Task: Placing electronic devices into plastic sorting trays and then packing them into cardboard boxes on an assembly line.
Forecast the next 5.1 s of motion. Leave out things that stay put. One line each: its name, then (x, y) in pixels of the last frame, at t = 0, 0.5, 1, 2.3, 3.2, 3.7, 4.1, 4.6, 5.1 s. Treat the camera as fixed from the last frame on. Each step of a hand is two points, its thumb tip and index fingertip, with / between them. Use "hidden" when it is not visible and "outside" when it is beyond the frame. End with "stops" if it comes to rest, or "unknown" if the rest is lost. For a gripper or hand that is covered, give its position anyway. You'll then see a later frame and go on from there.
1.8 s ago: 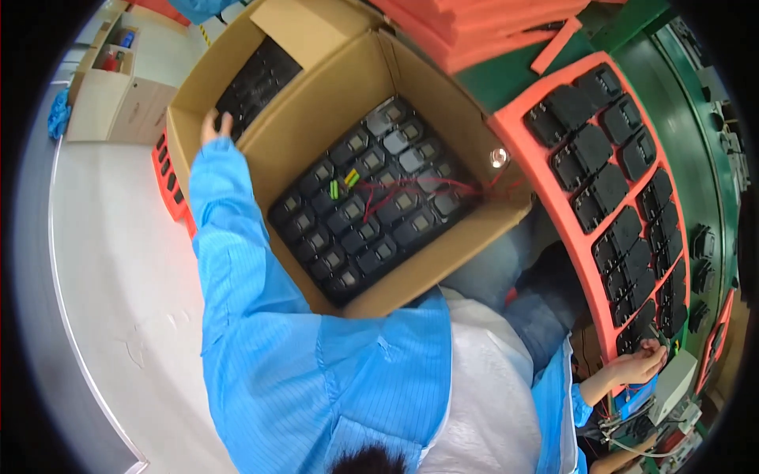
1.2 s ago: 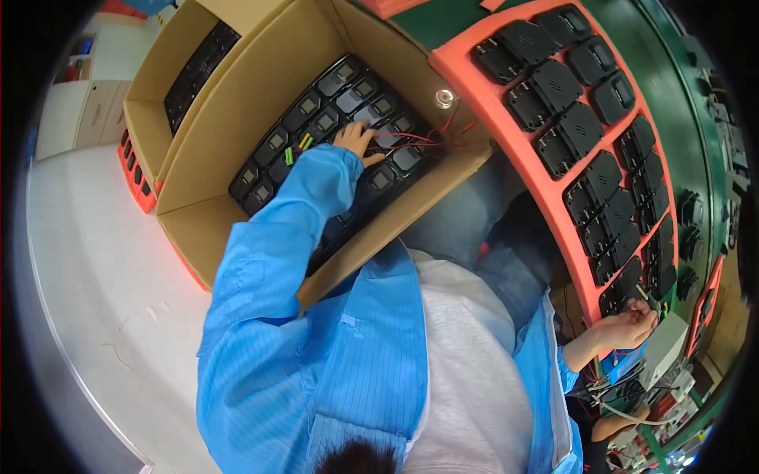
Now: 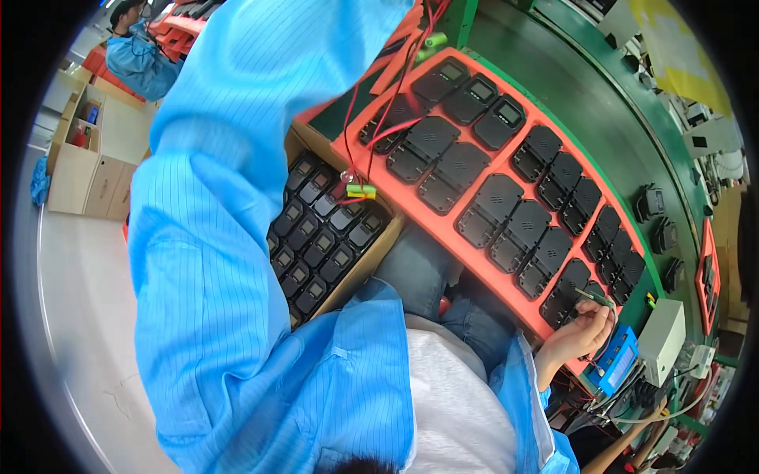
red test leads with green battery-shaped ends: (385, 107) (423, 107) stops
green test probe with wire: (595, 299) (600, 302) (605, 300) (599, 315) (588, 308) (577, 311) (577, 314) (591, 331) (588, 329)
stack of black handheld devices: hidden hidden hidden hidden hidden (358, 141) (658, 198) (691, 234) (660, 227)
left hand: outside (309, 106)/(315, 88) (376, 236)/(377, 211) (341, 209)/(331, 179) (304, 168)/(303, 145) (414, 193)/(414, 63) (656, 198)/(662, 163) (680, 232)/(695, 201) (673, 217)/(685, 177)
right hand: (609, 310)/(603, 303) (612, 313)/(603, 310) (614, 312)/(607, 308) (599, 313)/(602, 303) (582, 302)/(587, 291) (574, 314)/(581, 304) (572, 312)/(582, 303) (589, 336)/(594, 326) (587, 331)/(590, 321)

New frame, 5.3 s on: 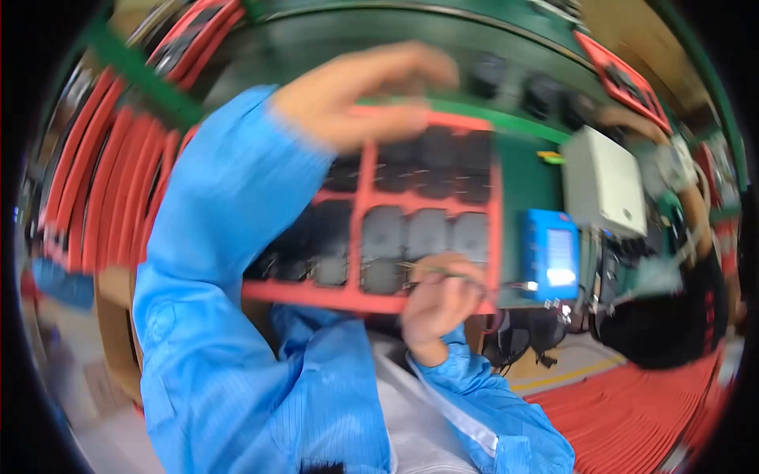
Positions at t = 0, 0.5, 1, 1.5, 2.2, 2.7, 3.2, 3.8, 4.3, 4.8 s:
green test probe with wire: (436, 271) (442, 250) (447, 244) (447, 236) (452, 235) (430, 253) (423, 261) (443, 265) (436, 242) (437, 243)
stack of black handheld devices: hidden (214, 319) (223, 274) (210, 276) (210, 310) (152, 337) (400, 37) (395, 79) stops
stack of black handheld devices: hidden hidden hidden hidden hidden hidden hidden hidden (272, 328) (257, 334)
left hand: (418, 126)/(432, 79) (210, 317)/(203, 308) (231, 284)/(215, 272) (213, 291)/(198, 275) (215, 322)/(196, 307) (167, 346)/(139, 297) (406, 61)/(380, 32) (249, 351)/(266, 333) (277, 334)/(259, 324) (268, 346)/(247, 328)
right hand: (454, 279)/(452, 264) (464, 257)/(453, 243) (467, 248)/(458, 230) (468, 240)/(460, 221) (470, 240)/(464, 221) (448, 258)/(445, 242) (427, 264)/(427, 249) (458, 267)/(451, 251) (458, 249)/(448, 230) (458, 248)/(448, 231)

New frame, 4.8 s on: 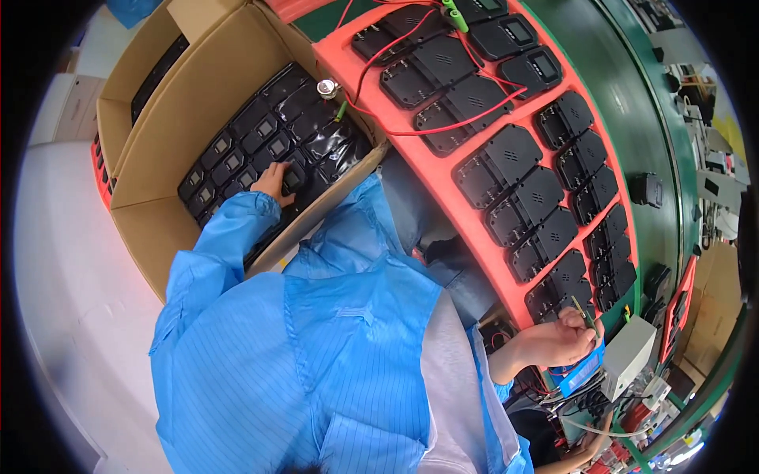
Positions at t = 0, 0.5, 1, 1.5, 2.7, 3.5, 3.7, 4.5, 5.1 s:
green test probe with wire: (585, 315) (586, 314) (582, 313) (574, 326) (580, 319) (585, 308) (585, 310) (578, 310) (573, 318)
stack of black handheld devices: (291, 179) (288, 163) (276, 144) (446, 6) (638, 150) stops
stack of black handheld devices: hidden hidden hidden hidden hidden (274, 217) (256, 196) (240, 177) (631, 97)
left hand: (292, 199)/(287, 165) (290, 187)/(284, 152) (276, 166)/(263, 132) (413, 138)/outside (254, 213)/(255, 198) (273, 237)/(269, 203) (262, 221)/(252, 186) (241, 200)/(228, 166) (599, 107)/(610, 54)
right hand: (596, 335)/(596, 317) (595, 334)/(597, 317) (589, 329)/(593, 313) (577, 335)/(582, 322) (588, 333)/(586, 319) (594, 327)/(599, 308) (595, 330)/(599, 310) (584, 328)/(589, 314) (575, 327)/(579, 316)

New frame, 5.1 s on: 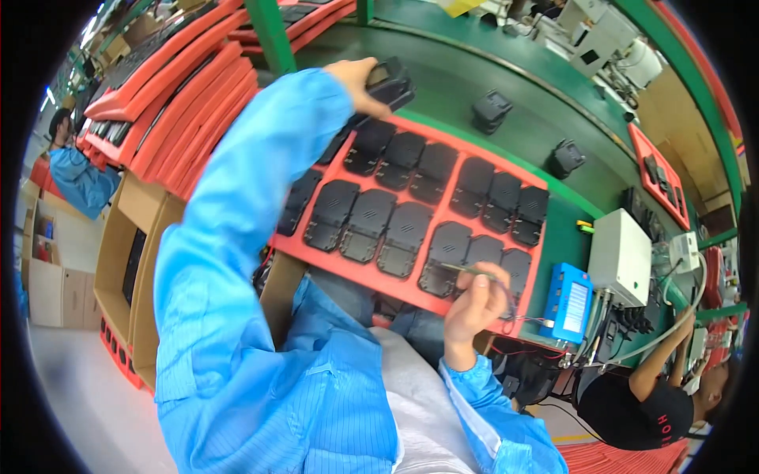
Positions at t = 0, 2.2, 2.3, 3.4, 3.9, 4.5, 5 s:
green test probe with wire: (477, 273) (497, 259) (497, 263) (478, 280) (478, 274) (484, 283) (475, 291)
stack of black handheld devices: (388, 87) (470, 103) stops
stack of black handheld devices: hidden (205, 298) (205, 291) (226, 280) (222, 290) (180, 185) (422, 75)
left hand: (382, 116)/(373, 71) (212, 311)/(196, 293) (214, 307)/(197, 288) (233, 296)/(214, 281) (235, 302)/(212, 292) (194, 201)/(152, 160) (422, 88)/(420, 51)
right hand: (485, 278)/(484, 267) (513, 264)/(509, 249) (514, 263)/(510, 249) (483, 285)/(481, 275) (488, 281)/(485, 270) (486, 284)/(482, 276) (464, 284)/(466, 276)

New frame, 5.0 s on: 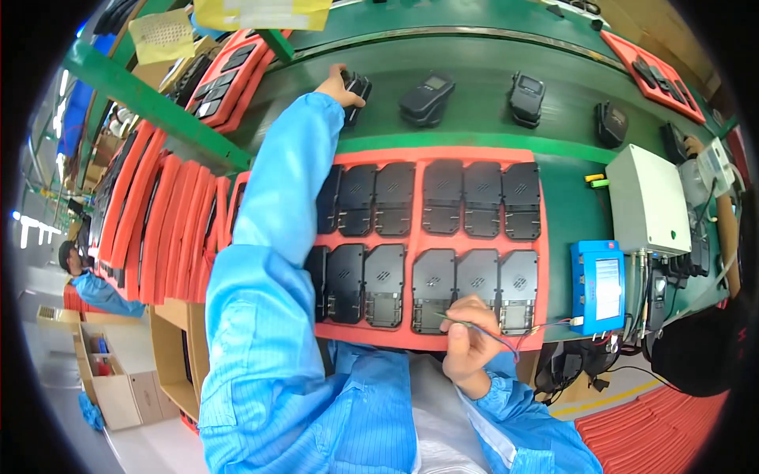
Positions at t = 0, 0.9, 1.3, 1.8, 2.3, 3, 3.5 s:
green test probe with wire: (467, 325) (475, 300) (470, 279) (478, 268) (481, 269) (473, 283) (460, 299)
stack of black handheld devices: (353, 94) (395, 93) stops
stack of black handheld devices: hidden (305, 418) (331, 420) (326, 422) (307, 417) (267, 405) (242, 196)
left hand: (364, 104)/(345, 67) (287, 400)/(285, 396) (340, 428)/(326, 410) (337, 433)/(323, 413) (323, 423)/(304, 409) (285, 404)/(260, 394) (266, 189)/(243, 134)
right hand: (452, 321)/(453, 311) (486, 305)/(481, 290) (489, 283)/(478, 273) (492, 274)/(487, 255) (497, 273)/(489, 257) (485, 285)/(481, 271) (459, 301)/(457, 288)

